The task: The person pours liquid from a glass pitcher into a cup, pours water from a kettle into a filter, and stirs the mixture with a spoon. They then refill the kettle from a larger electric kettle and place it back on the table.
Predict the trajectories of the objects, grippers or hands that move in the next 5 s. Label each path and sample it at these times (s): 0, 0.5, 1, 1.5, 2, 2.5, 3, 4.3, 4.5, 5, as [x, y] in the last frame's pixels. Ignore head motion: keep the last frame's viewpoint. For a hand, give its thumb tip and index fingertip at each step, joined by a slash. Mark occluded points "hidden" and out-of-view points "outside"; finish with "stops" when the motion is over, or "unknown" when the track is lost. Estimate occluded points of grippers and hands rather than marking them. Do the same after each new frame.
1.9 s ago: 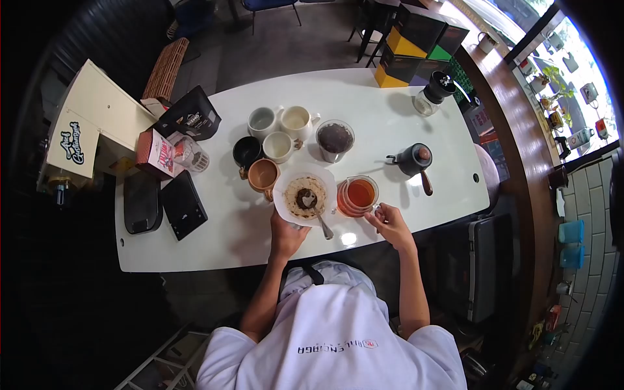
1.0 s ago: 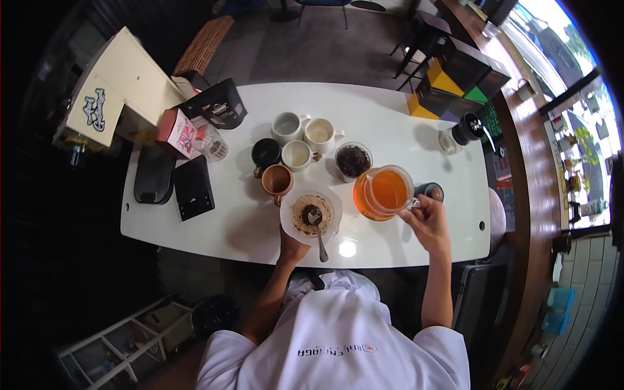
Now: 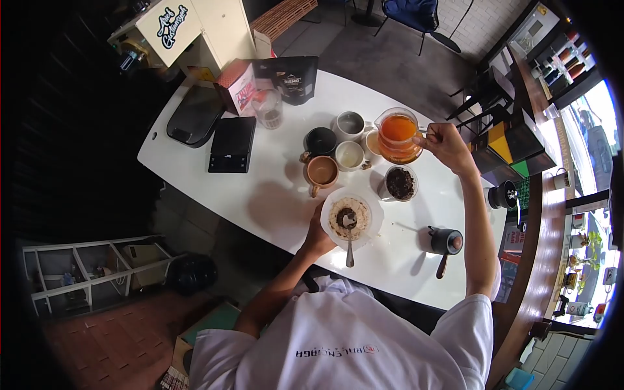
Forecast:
glass pitcher: [399, 136] [389, 140] [389, 142] [391, 145] [393, 145] [396, 145] [398, 145] [390, 143] [390, 141] [422, 187]
right hand: [413, 139]/[441, 143] [401, 141]/[426, 142] [400, 144]/[424, 143] [402, 147]/[425, 144] [404, 148]/[426, 144] [403, 143]/[429, 139] [403, 143]/[427, 139] [396, 144]/[427, 142] [398, 141]/[431, 144] [436, 203]/[466, 217]

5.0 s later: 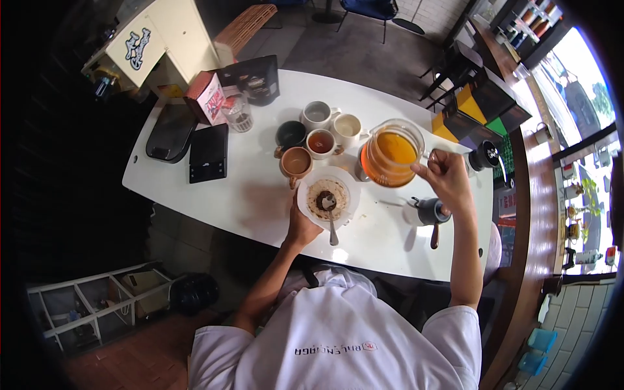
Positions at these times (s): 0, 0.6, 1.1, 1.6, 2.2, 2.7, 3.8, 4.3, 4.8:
glass pitcher: [392, 154] [383, 218] [371, 218] [369, 237] hidden hidden hidden hidden hidden
dripper with white paper filter: [328, 198] [321, 194] [322, 183] [380, 202] [384, 207] stops
black gooseneck kettle: [433, 212] [433, 212] [433, 212] [433, 212] [433, 212] [437, 208] [459, 185] [477, 183] [489, 174]
metal spoon: [331, 222] [328, 221] [329, 220] [385, 236] [388, 237] [389, 242] stops
left hand: [335, 215]/[316, 184] [329, 214]/[320, 186] [334, 207]/[325, 181] [381, 226]/[377, 199] [386, 231]/[382, 202] [386, 234]/[383, 204] stops
right hand: [409, 166]/[443, 175] [390, 230]/[409, 244] [375, 231]/[395, 245] [374, 232]/[388, 247] [444, 231]/[463, 215] [437, 233]/[458, 205] [471, 225]/[464, 189] [487, 227]/[479, 190] [502, 223]/[490, 184]

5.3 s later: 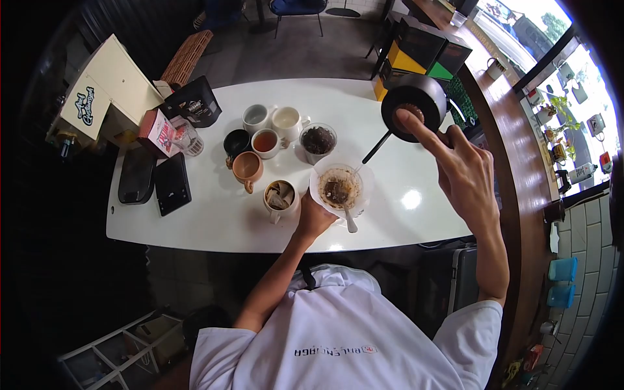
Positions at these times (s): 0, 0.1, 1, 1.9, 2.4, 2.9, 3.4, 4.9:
black gooseneck kettle: [413, 107] [408, 113] [400, 130] [375, 109] [368, 134] [395, 146] [395, 147] [400, 119]
right hand: [442, 149]/[405, 113] [439, 159]/[398, 122] [432, 170]/[384, 149] [399, 145]/[358, 125] [402, 176]/[353, 153] [419, 184]/[379, 165] [418, 185]/[379, 165] [421, 169]/[378, 146]

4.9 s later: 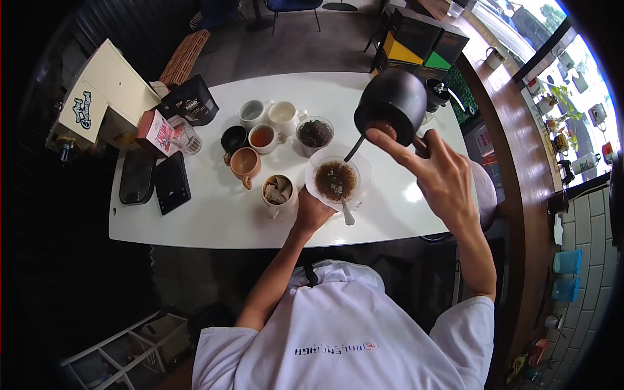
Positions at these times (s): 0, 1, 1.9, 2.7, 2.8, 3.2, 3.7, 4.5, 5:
black gooseneck kettle: [391, 106] [357, 115] [400, 131] [398, 163] stops
metal spoon: [345, 207] [345, 207] [345, 207] [345, 207] [345, 207] [345, 207] [345, 207] [350, 180] [354, 181]
right hand: [418, 158]/[371, 135] [389, 155]/[337, 146] [419, 165]/[416, 118] [407, 184]/[413, 151] [406, 184]/[411, 153] [403, 184]/[417, 152] [365, 207]/[371, 227] [359, 184]/[356, 172] [369, 177]/[366, 174]

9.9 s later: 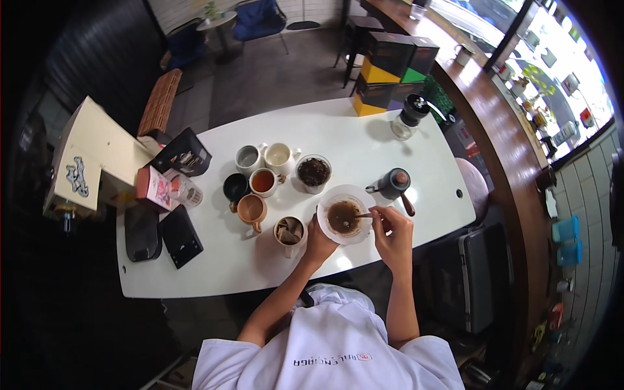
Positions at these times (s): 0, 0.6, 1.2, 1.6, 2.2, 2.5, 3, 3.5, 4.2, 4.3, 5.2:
right hand: [375, 212]/[372, 210] [379, 226]/[375, 214] [380, 228]/[379, 215] stops

